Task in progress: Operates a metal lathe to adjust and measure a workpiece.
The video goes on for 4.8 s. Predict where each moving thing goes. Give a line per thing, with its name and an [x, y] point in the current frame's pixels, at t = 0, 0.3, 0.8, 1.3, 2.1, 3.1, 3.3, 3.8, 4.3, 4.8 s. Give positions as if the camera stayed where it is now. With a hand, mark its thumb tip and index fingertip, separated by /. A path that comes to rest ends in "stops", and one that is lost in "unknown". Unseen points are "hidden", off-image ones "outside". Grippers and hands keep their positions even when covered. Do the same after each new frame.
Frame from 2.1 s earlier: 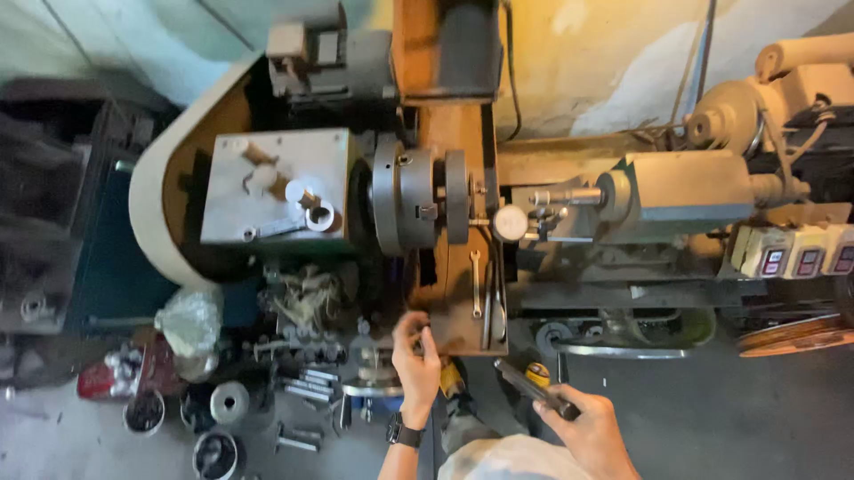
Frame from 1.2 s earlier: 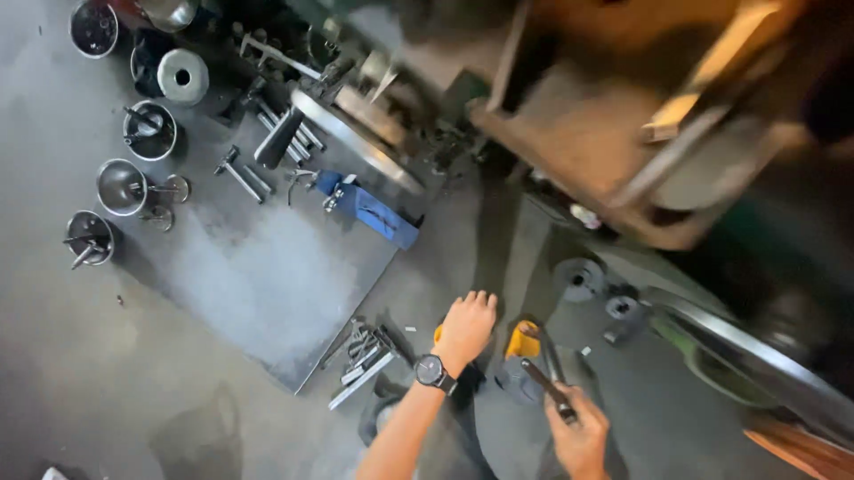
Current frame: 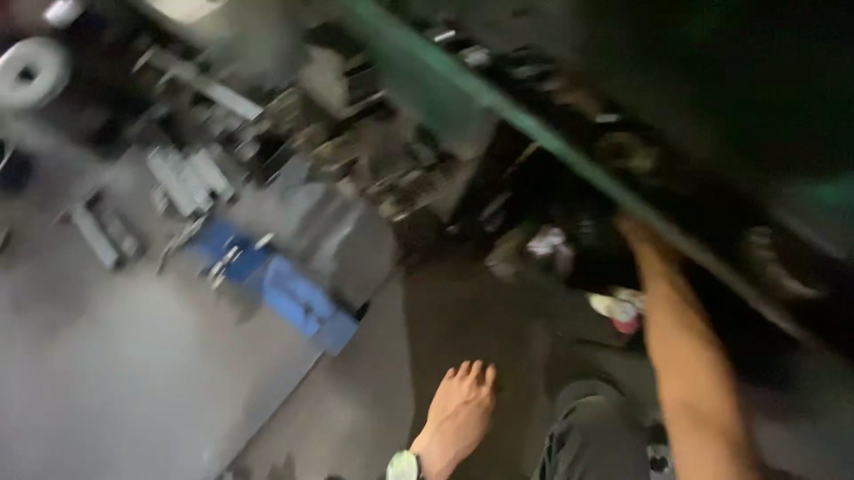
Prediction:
right hand: [602, 214]/[604, 200] [620, 204]/[621, 186] [641, 185]/[640, 189] [621, 210]/[641, 186] [650, 192]/[655, 188] outside unknown

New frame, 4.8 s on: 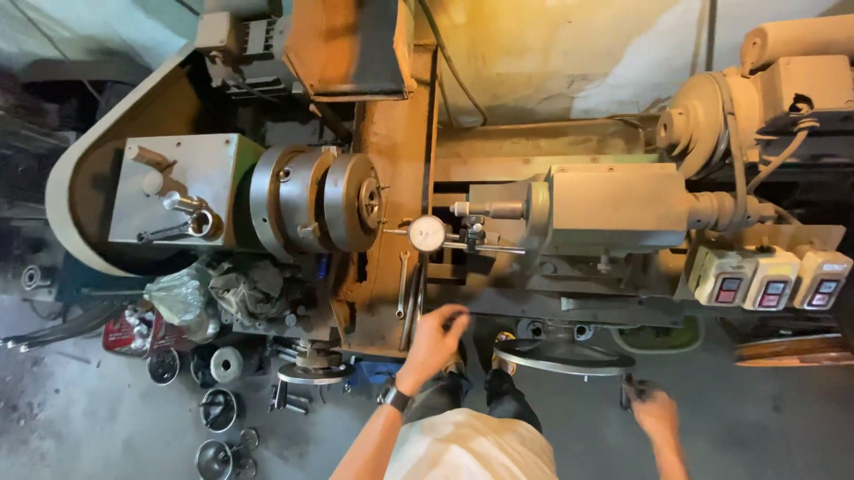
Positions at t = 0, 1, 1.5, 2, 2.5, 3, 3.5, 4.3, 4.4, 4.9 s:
dial indicator with magnetic base: [430, 233] [435, 238] [435, 265] [352, 477] outside [297, 476] [307, 384] [339, 326] [339, 325] [279, 345]
large spoked handwheel: [563, 356] [544, 363] stops
grinding spindle carriage: [611, 207] [593, 234] stops
left hand: [466, 319]/[466, 312] [468, 234]/[463, 239] [478, 280]/[483, 275] [405, 350]/[415, 351] outside [315, 458]/[333, 445] [294, 364]/[300, 360] [294, 359]/[299, 353] [297, 356]/[301, 350] [285, 385]/[287, 379]
right hand: [623, 384]/[626, 392] [461, 232]/[485, 239] [467, 253]/[488, 253] [401, 400]/[422, 390] outside [345, 454]/[341, 440] [332, 357]/[332, 346] [348, 307]/[347, 302] [348, 306]/[346, 302] [338, 369]/[339, 370]

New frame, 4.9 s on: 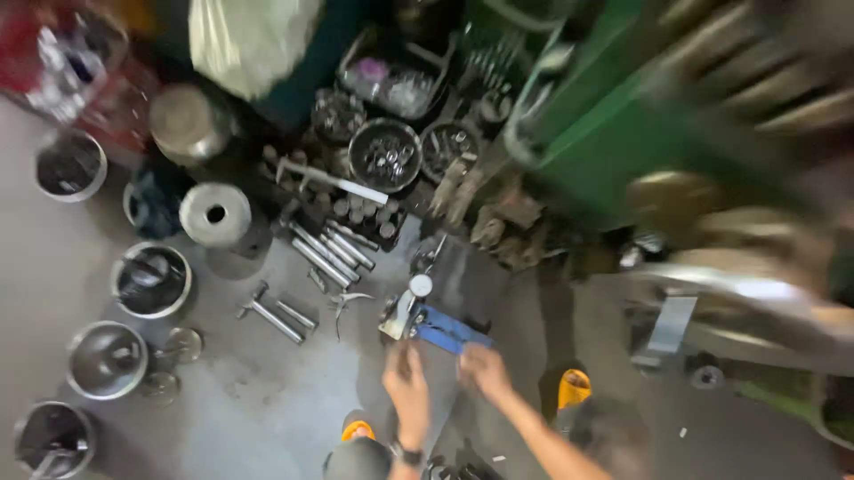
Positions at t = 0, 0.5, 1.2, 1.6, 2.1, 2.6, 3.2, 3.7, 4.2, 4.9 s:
left hand: [413, 350]/[412, 342] outside unknown

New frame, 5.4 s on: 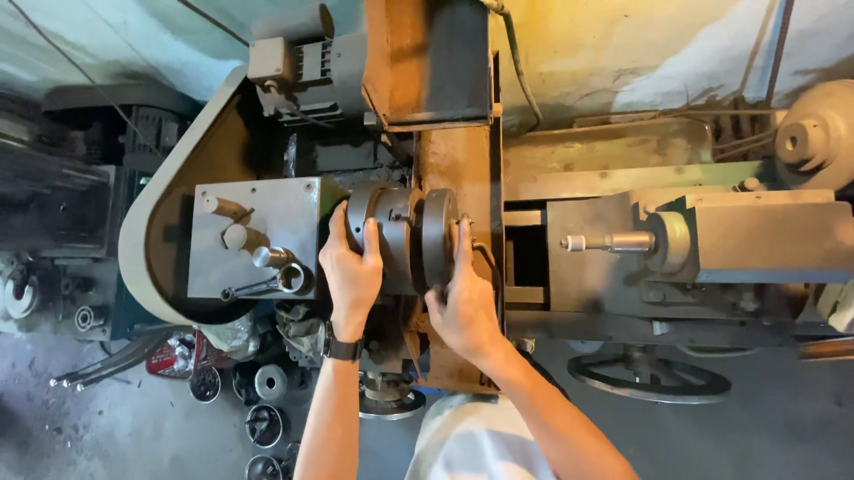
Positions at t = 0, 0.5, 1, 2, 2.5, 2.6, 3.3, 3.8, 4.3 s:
steel connecting rod: [267, 285] [267, 285] [260, 282] [474, 316] [509, 338] [539, 352] [554, 373] [544, 346] [538, 325]
lathe chuck with faceplate: [403, 239] [415, 237] [396, 222] stops
metal clamp ring plate: [462, 240] [460, 223] stops
left hand: [370, 219]/[346, 200] [369, 216]/[348, 201] [352, 379]/[349, 369] [471, 344]/[489, 345] [516, 353]/[525, 355] [529, 373]/[533, 373] [529, 386]/[541, 400] [536, 371]/[531, 351] [543, 340]/[534, 326]
right hand: [437, 290]/[469, 226] [423, 336]/[441, 292] [240, 309]/[225, 281] [493, 341]/[496, 349] [559, 290]/[557, 280] [569, 271]/[576, 263] [566, 407]/[564, 339] [579, 369]/[575, 315] [571, 324]/[554, 283]

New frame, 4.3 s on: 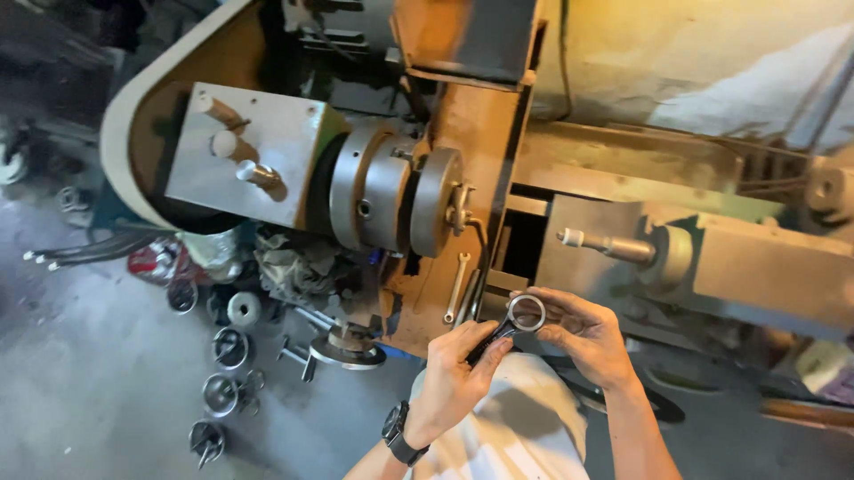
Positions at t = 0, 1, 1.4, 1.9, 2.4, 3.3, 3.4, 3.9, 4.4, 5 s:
steel connecting rod: [510, 327] [457, 207] [444, 209] [448, 203] [451, 207] [450, 208] [450, 208] hidden hidden hidden
metal clamp ring plate: [460, 208] [460, 208] [461, 209] [460, 208] [462, 208] [463, 211] [463, 211] [496, 216] [500, 227] [504, 225]
left hand: [507, 343]/[502, 328] [470, 212]/[476, 189] [480, 213]/[482, 193] [473, 210]/[476, 193] [485, 213]/[481, 184] [473, 213]/[473, 198] [473, 213]/[473, 196] [530, 201]/[525, 175] [503, 199]/[504, 189] [505, 201]/[508, 188]
right hand: [540, 333]/[533, 289] [522, 271]/[514, 279] [470, 247]/[500, 176] [479, 242]/[499, 171] [479, 243]/[496, 173] [481, 246]/[496, 176] [481, 247]/[496, 176] [485, 249]/[501, 183] [487, 250]/[504, 194] [484, 247]/[501, 194]

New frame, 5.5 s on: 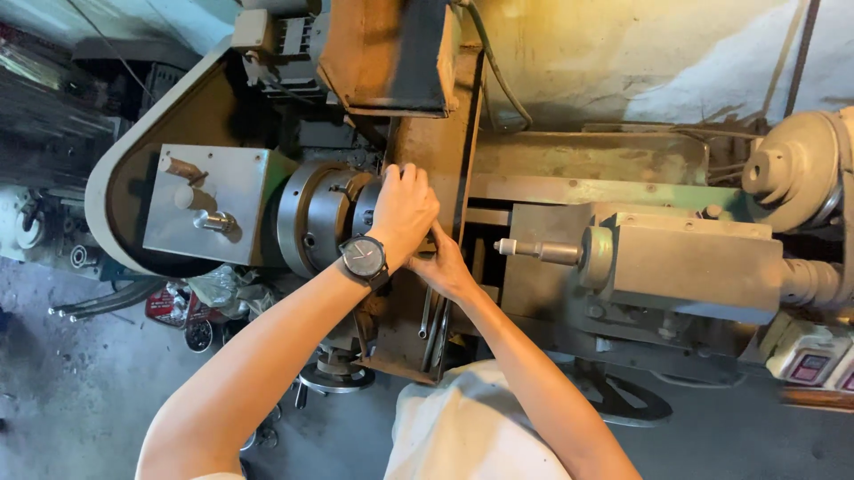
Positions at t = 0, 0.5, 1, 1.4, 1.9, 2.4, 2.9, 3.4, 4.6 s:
metal clamp ring plate: [426, 240] [409, 220] hidden hidden hidden hidden hidden hidden hidden
left hand: [419, 215]/[417, 203] [423, 259]/[422, 237] [442, 265]/[438, 251] [451, 267]/[444, 254] [442, 262]/[438, 245] [424, 267]/[430, 239] [416, 260]/[418, 236] [422, 259]/[425, 234] [423, 266]/[429, 238]
right hand: [399, 261]/[417, 211] [406, 257]/[417, 216] [433, 262]/[433, 238] [445, 258]/[450, 236] [434, 257]/[435, 242] [410, 265]/[420, 235] [423, 243]/[426, 232] [420, 246]/[427, 226] [414, 255]/[422, 234]

